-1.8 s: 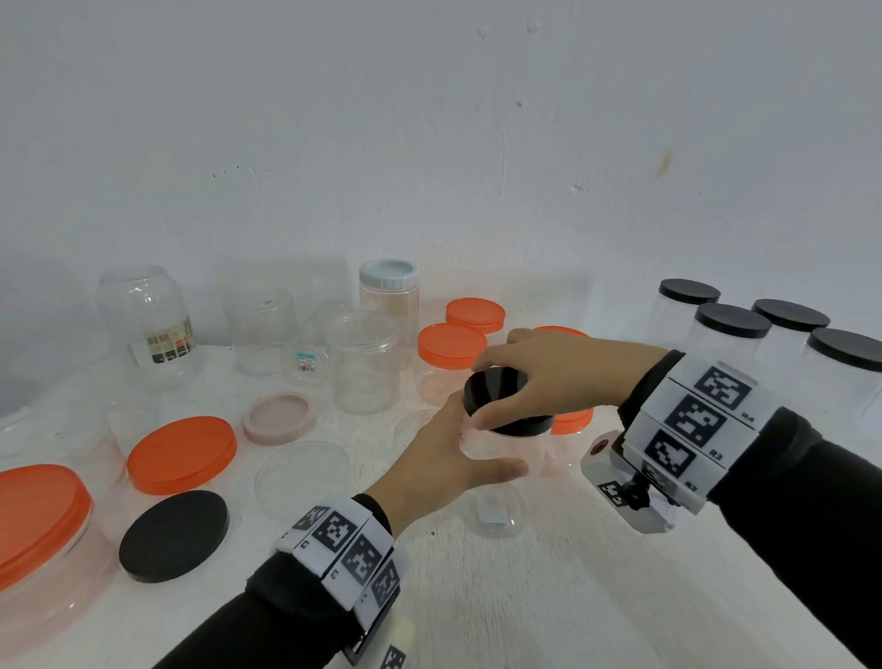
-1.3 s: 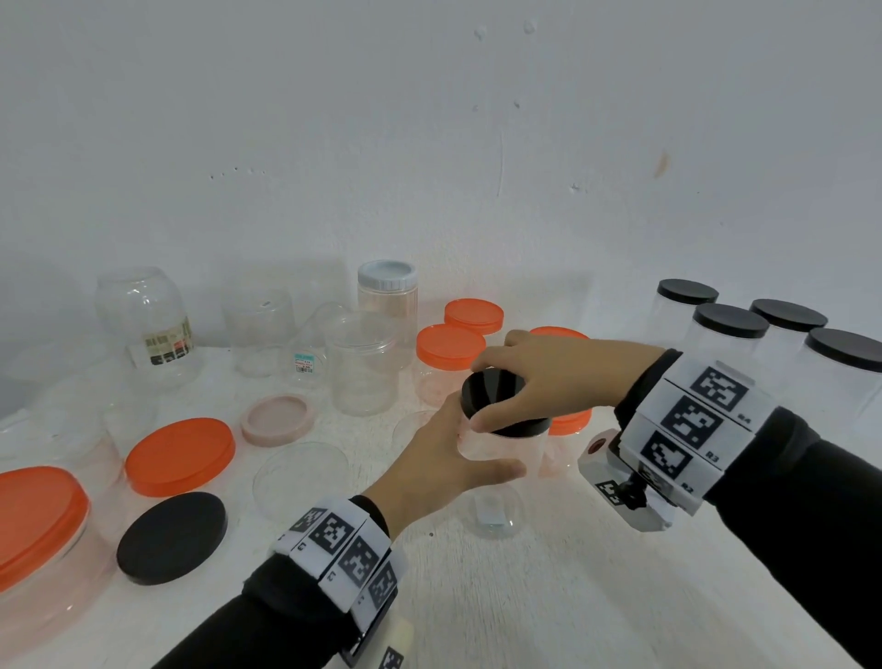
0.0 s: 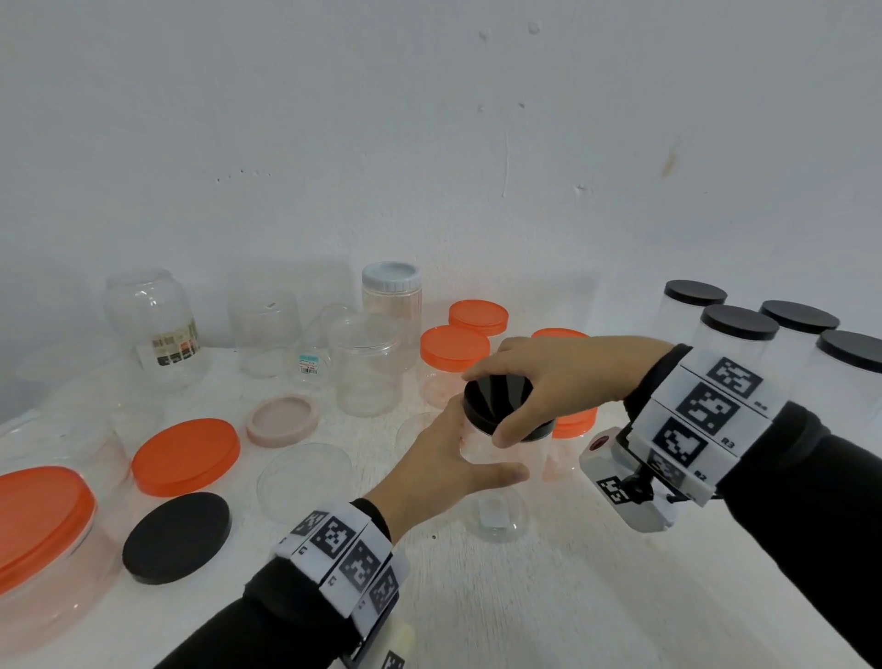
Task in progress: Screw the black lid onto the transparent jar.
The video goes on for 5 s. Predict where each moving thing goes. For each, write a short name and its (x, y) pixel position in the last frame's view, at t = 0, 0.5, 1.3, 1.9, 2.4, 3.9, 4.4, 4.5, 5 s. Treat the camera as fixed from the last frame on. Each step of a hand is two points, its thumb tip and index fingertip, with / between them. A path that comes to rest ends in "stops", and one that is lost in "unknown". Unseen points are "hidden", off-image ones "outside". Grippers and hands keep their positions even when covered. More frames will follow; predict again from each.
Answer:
black lid: (507, 407) (508, 406) (533, 432) (697, 390) (775, 336) hidden hidden hidden hidden
tall transparent jar: (500, 486) (501, 486) (503, 498) (631, 468) (739, 397) hidden hidden hidden hidden
black lid: (176, 537) (176, 537) (181, 543) (183, 546) (196, 540) outside outside outside outside
tall transparent jar: (322, 346) (322, 346) (322, 346) (322, 346) (322, 346) (322, 346) (317, 322) (319, 322) (307, 327)
left hand: (527, 466)/(491, 387) (528, 463)/(495, 382) (292, 487)/(269, 450) (235, 514)/(228, 488) (241, 515)/(230, 478) (57, 382)/(99, 308) (2, 376)/(60, 314) (5, 378)/(60, 317) (19, 385)/(78, 326)
right hand: (486, 438)/(458, 378) (479, 423)/(470, 367) (511, 441)/(502, 370) (643, 418)/(636, 366) (717, 362)/(743, 345) (267, 373)/(285, 341) (299, 359)/(305, 342) (303, 356)/(306, 342) (292, 369)/(286, 343)

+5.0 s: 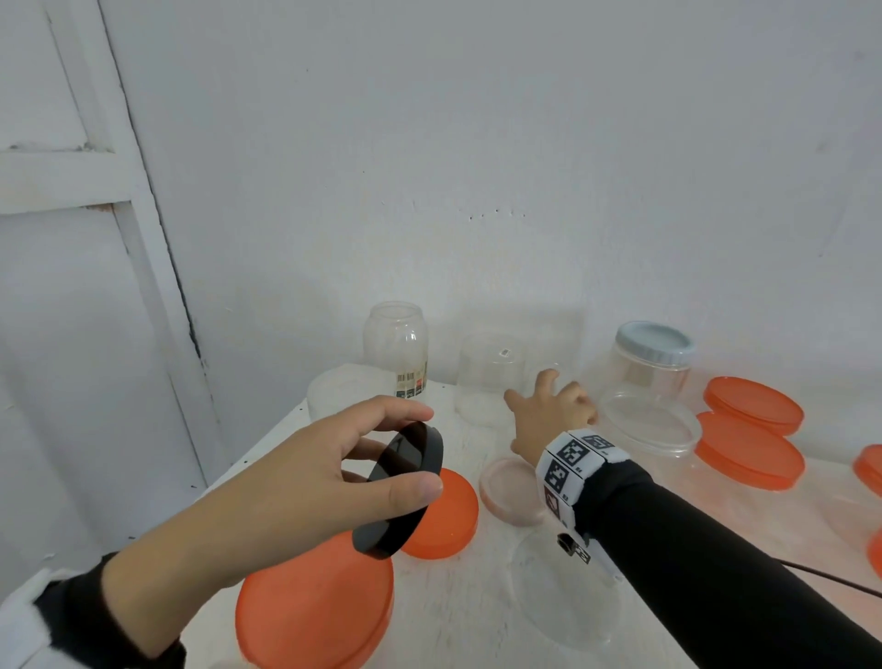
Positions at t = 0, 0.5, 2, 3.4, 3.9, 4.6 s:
black lid: (398, 490) (507, 537) (741, 533) outside outside outside
tall transparent jar: (557, 389) (562, 410) (848, 644) outside outside outside
left hand: (439, 488)/(446, 400) (581, 539)/(541, 417) (821, 493)/(739, 446) outside/(877, 586) outside/(861, 532) outside/(811, 537)
right hand: (529, 431)/(521, 399) (548, 444)/(552, 389) outside/(788, 633) outside/(824, 551) outside/(822, 557) outside/(812, 502)

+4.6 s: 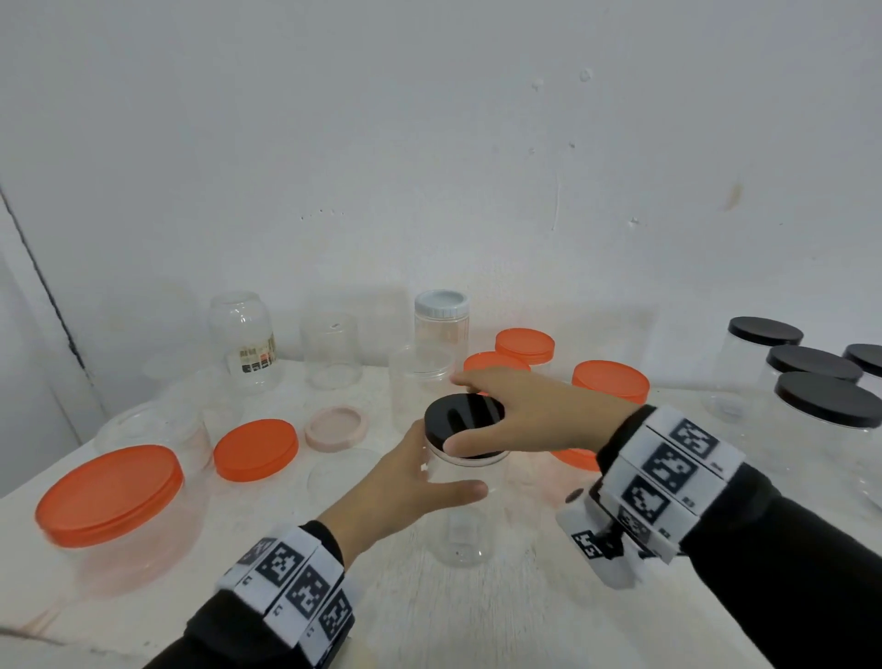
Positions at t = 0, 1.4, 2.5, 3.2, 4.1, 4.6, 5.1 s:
left hand: (490, 484)/(458, 405) (481, 487)/(453, 417) stops
right hand: (441, 442)/(444, 379) (449, 469)/(424, 405) (427, 462)/(460, 412) (452, 472)/(414, 413) (450, 475)/(413, 414) (452, 473)/(409, 420) (453, 477)/(408, 420)

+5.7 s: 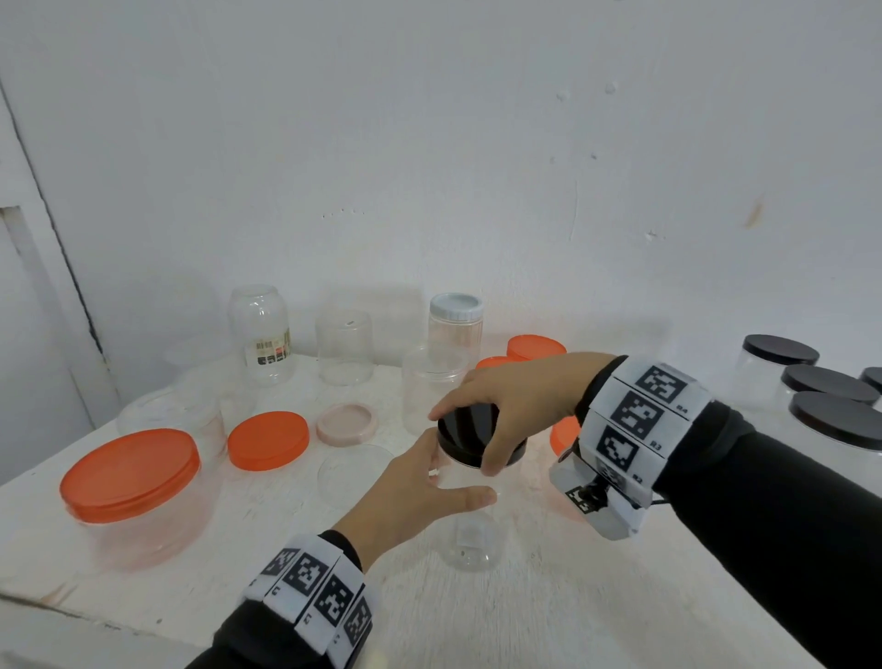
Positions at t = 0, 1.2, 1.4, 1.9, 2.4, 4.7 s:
right hand: (474, 473)/(426, 415) (443, 462)/(436, 411) (446, 465)/(435, 404) (457, 473)/(433, 408) (455, 465)/(430, 403) unknown

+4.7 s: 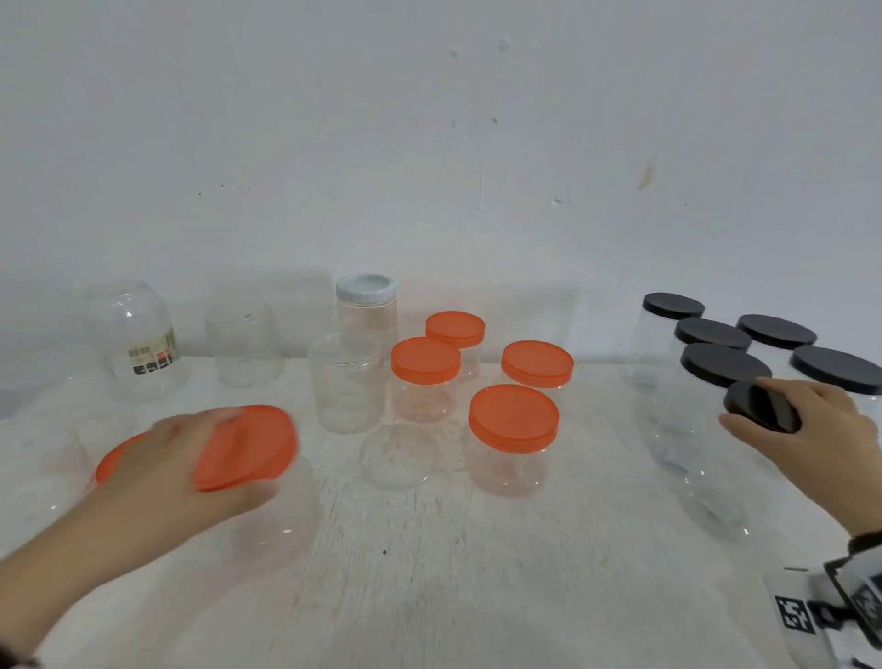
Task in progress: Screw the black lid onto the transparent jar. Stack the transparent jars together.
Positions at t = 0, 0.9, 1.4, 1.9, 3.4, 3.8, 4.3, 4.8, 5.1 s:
black lid: hidden (762, 401) hidden hidden hidden (562, 391) (562, 391) (562, 391) hidden
tall transparent jar: hidden (733, 475) hidden hidden hidden (508, 474) stops
wide clear jar with orange lid: hidden (487, 489) (439, 473) stops
wide transparent container: (70, 398) (70, 398) (70, 398) (70, 398) (127, 327) (232, 421) (224, 461) (243, 465) (227, 484)
round transparent lid: (400, 455) (400, 455) hidden hidden (366, 447) (362, 432) (326, 430) (281, 414) (209, 432)

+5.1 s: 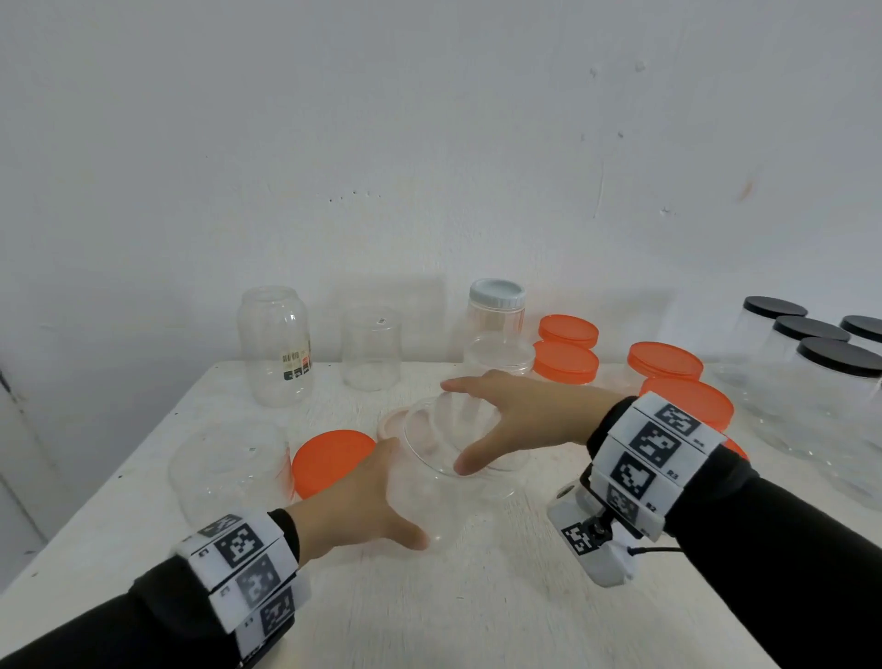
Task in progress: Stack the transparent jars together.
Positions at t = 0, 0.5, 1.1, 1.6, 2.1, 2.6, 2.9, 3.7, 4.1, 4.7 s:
wide transparent container: (438, 483) (425, 488) (425, 492) stops
round transparent lid: (456, 432) (428, 437) (428, 438) (428, 442) stops
left hand: (436, 542)/(433, 434) (447, 518)/(428, 422) (447, 517)/(416, 411) (445, 517)/(421, 413) (446, 516)/(419, 411) (447, 515)/(417, 410) (449, 516)/(424, 410) stops
right hand: (449, 467)/(438, 378) (422, 472)/(402, 385) (413, 477)/(383, 396) (414, 485)/(381, 404) (401, 484)/(385, 402) (425, 487)/(375, 416) (391, 478)/(391, 404) (406, 478)/(383, 403) (399, 474)/(385, 402) (399, 476)/(385, 404)

